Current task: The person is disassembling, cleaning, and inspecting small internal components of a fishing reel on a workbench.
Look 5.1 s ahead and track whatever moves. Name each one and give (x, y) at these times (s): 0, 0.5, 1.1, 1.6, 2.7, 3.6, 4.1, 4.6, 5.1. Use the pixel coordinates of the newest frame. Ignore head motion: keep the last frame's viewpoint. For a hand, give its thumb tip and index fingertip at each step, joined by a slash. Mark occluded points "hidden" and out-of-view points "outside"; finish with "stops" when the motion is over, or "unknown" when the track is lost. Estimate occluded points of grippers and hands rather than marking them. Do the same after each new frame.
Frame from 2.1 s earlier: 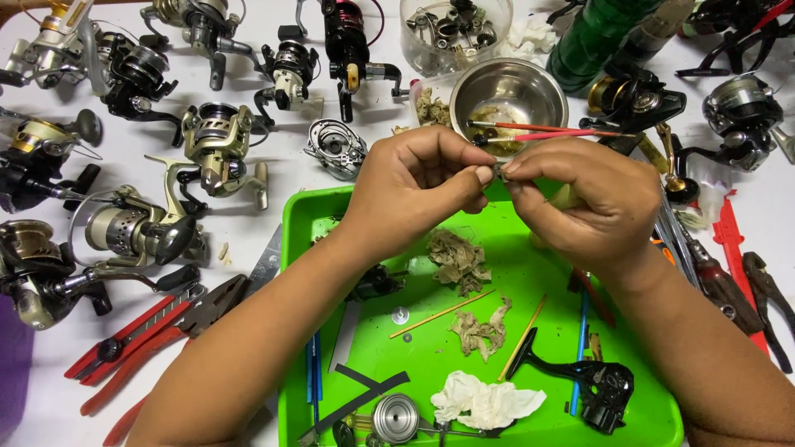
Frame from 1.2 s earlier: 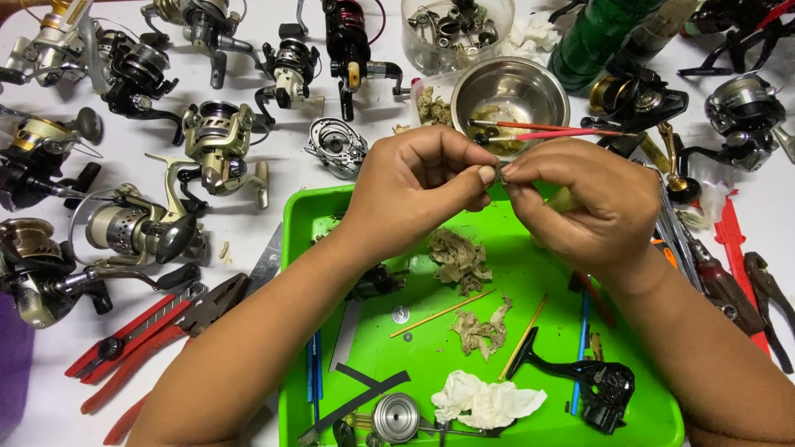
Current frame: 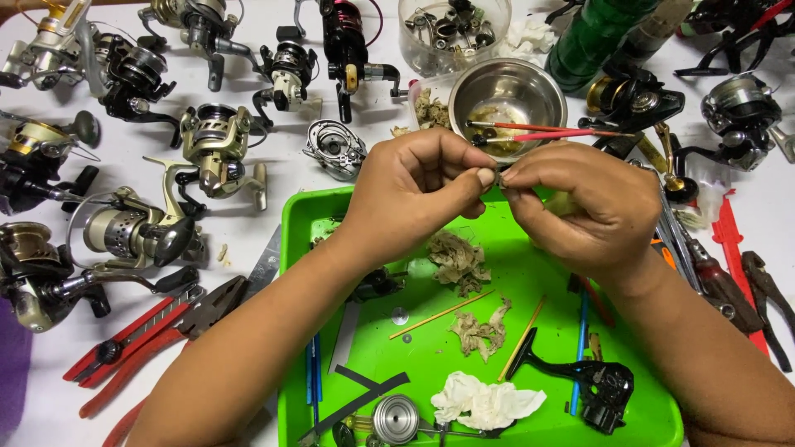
left hand: (490, 173)/(486, 174) (490, 173)/(487, 172) (488, 172)/(486, 170) (490, 169)/(494, 159) (489, 171)/(494, 166) (491, 175)/(495, 167) (491, 173)/(494, 166) (492, 174)/(495, 166) (489, 165)/(488, 160)

